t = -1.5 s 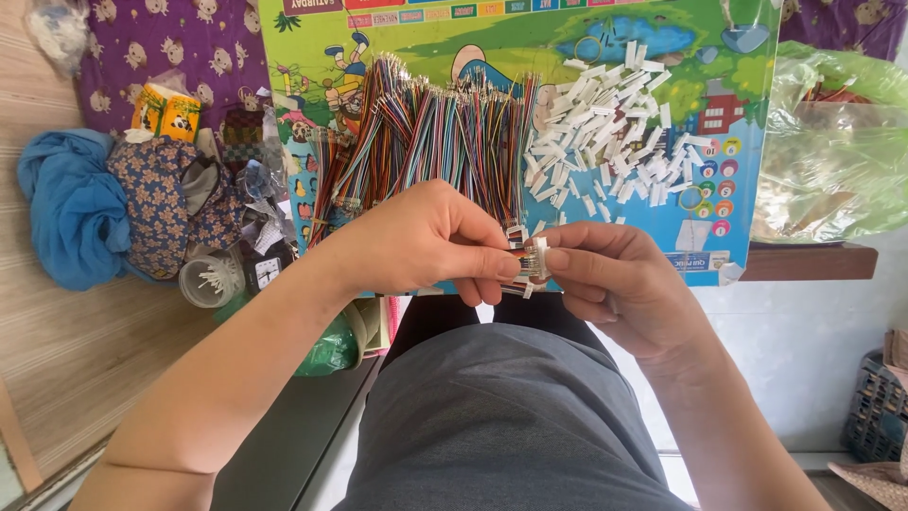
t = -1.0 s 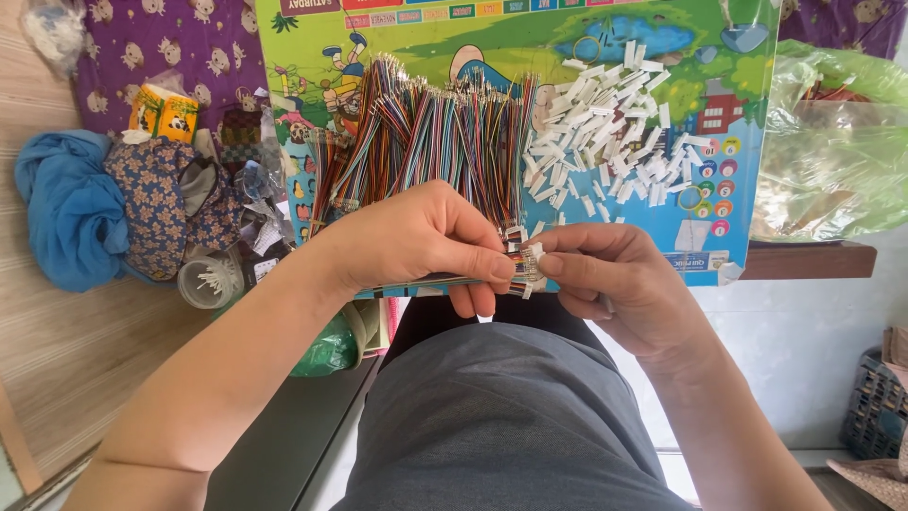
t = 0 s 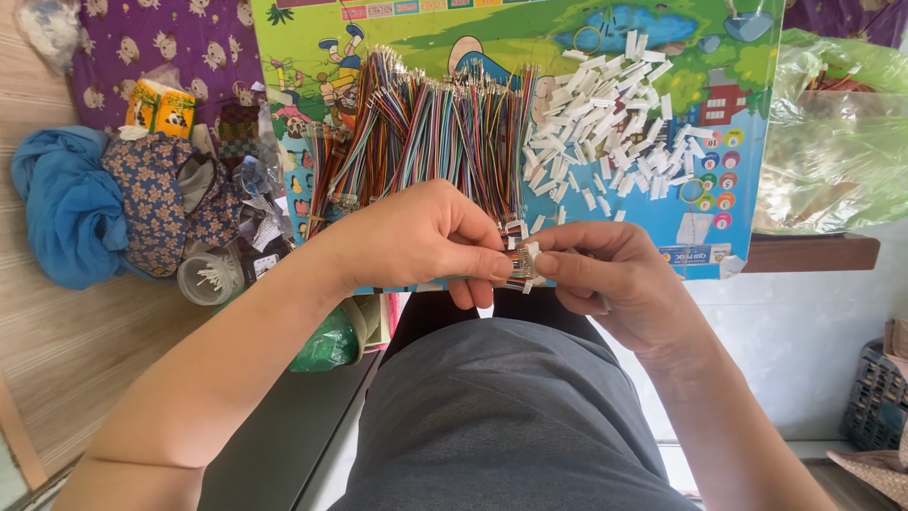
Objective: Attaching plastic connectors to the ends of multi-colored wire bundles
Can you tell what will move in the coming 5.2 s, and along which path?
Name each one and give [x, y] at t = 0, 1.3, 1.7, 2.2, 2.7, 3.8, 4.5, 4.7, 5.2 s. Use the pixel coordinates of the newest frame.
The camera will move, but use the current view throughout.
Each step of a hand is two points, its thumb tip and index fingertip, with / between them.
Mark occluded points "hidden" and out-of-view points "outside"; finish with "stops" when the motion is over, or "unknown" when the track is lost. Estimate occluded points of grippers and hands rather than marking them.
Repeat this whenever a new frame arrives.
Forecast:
multi-colored wire bundle: [511, 263] [503, 261] [505, 263] [502, 254] [499, 247] [490, 247] [489, 234] [475, 246] [440, 254]
white plastic connector: [532, 255] [525, 264] [525, 266] [523, 255] [520, 247] [507, 251] [509, 235] [512, 245] [512, 247]
left hand: [508, 273]/[510, 285] [500, 277]/[498, 291] [505, 282]/[503, 296] [503, 267]/[500, 283] [500, 257]/[507, 275] [485, 248]/[480, 280] [492, 239]/[486, 257] [492, 256]/[482, 266] [495, 291]/[493, 296]
right hand: [540, 271]/[526, 248] [530, 273]/[519, 255] [529, 274]/[519, 259] [526, 264]/[523, 251] [524, 259]/[522, 245] [507, 254]/[502, 243] [511, 244]/[511, 238] [509, 251]/[510, 242] [522, 235]/[523, 244]

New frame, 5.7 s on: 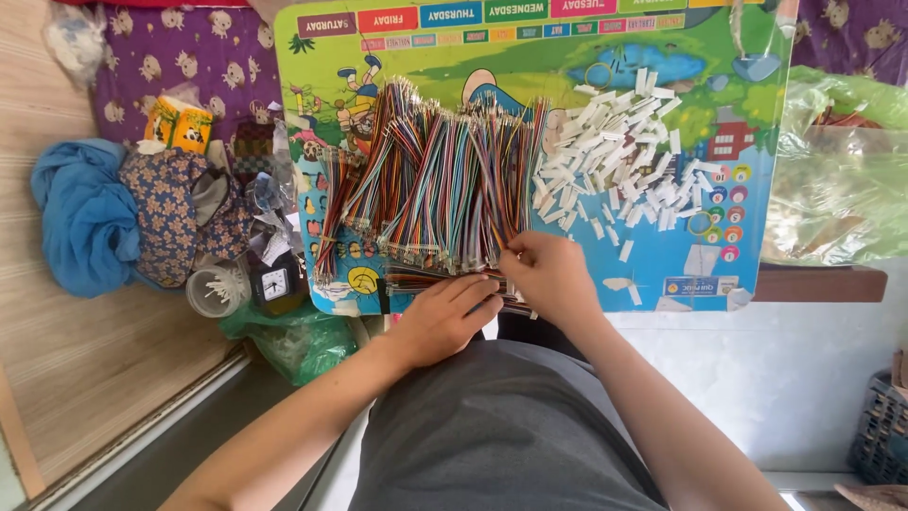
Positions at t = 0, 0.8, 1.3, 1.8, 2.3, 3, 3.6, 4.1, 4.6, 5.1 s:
multi-colored wire bundle: [499, 192] [520, 275] [512, 215] [536, 211] [497, 244] [508, 319] [559, 360] [567, 329] [547, 359] [538, 369]
white plastic connector: hidden hidden hidden hidden hidden hidden hidden [689, 309] [640, 298] [625, 320]
white plastic connector: hidden hidden hidden hidden hidden hidden hidden [694, 336] [672, 339] [682, 385]
left hand: [486, 305]/[502, 298] [500, 214]/[529, 218] [527, 266]/[557, 265] [588, 301]/[588, 306] [495, 207]/[513, 195] [551, 245]/[558, 268] [630, 304]/[623, 313] [638, 276]/[637, 277] [622, 338]/[622, 342] [620, 350]/[617, 354]
right hand: [504, 258]/[506, 257] [552, 354]/[546, 361] [548, 312]/[558, 332] [551, 299]/[549, 323] [545, 339]/[543, 361] [579, 268]/[556, 287] [647, 247]/[601, 270] [674, 251]/[618, 245] [650, 269]/[618, 249] [636, 329]/[600, 311]

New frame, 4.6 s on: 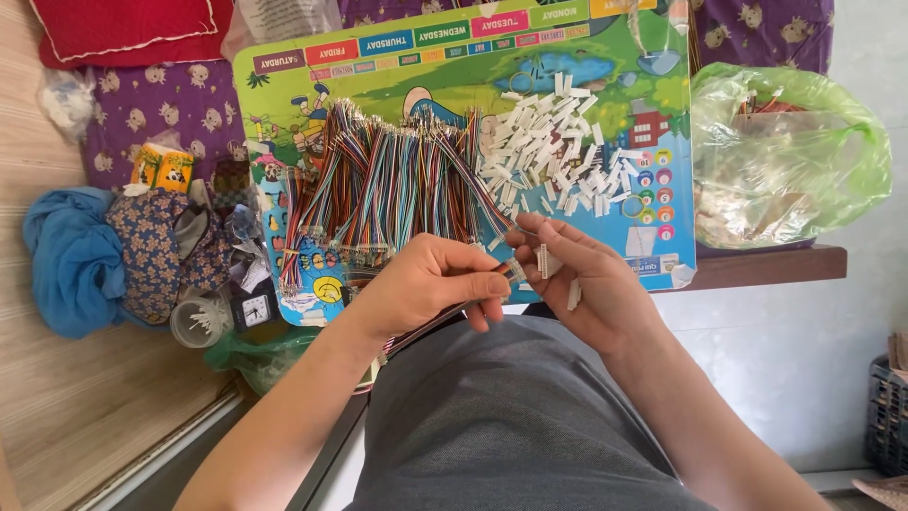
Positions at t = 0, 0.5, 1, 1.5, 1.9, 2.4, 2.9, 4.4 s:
multi-colored wire bundle: [447, 312] [442, 323] [445, 330] [430, 322] stops
white plastic connector: [542, 261] [514, 272] [512, 282] [523, 287] [524, 294] [524, 293] [524, 297] [518, 301]
white plastic connector: [573, 294] [566, 324] [581, 328] [587, 326] [591, 332] [590, 334] [586, 332] hidden
left hand: [510, 287]/[512, 292] [510, 298]/[511, 303] [518, 320]/[517, 326] [505, 316]/[504, 320] stops
right hand: [543, 232]/[520, 221] [520, 277]/[495, 269] [523, 295]/[512, 283] [535, 300]/[522, 282] [534, 307]/[522, 290] [534, 309]/[522, 288] [533, 307]/[522, 287] [525, 310]/[517, 291]

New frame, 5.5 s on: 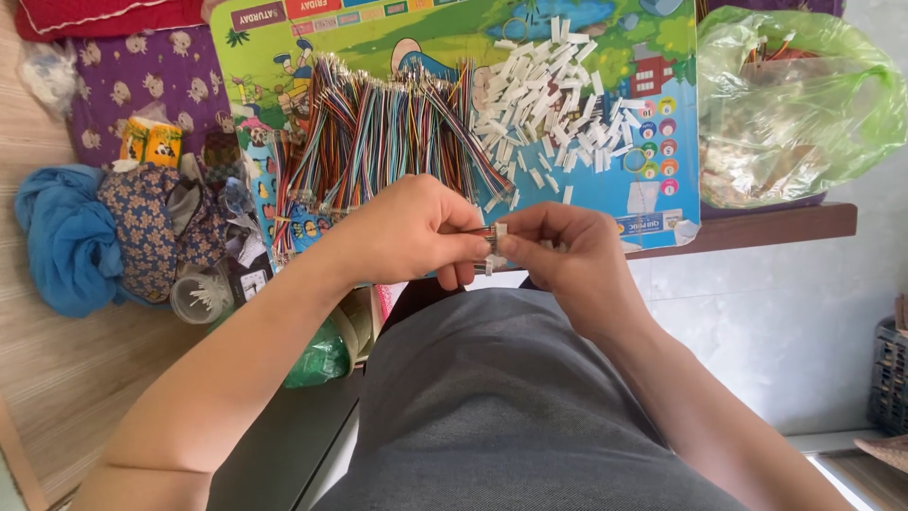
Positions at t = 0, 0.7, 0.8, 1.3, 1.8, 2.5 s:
multi-colored wire bundle: [480, 237] [490, 237] [488, 240] [484, 229] [468, 225] [402, 245]
white plastic connector: [501, 237] [506, 236] [502, 241] [502, 229] [496, 224] [468, 237]
left hand: [483, 249]/[482, 267] [490, 231]/[492, 263] [489, 242]/[493, 274] [485, 232]/[478, 264] [480, 229]/[469, 248] [453, 278]/[453, 236]

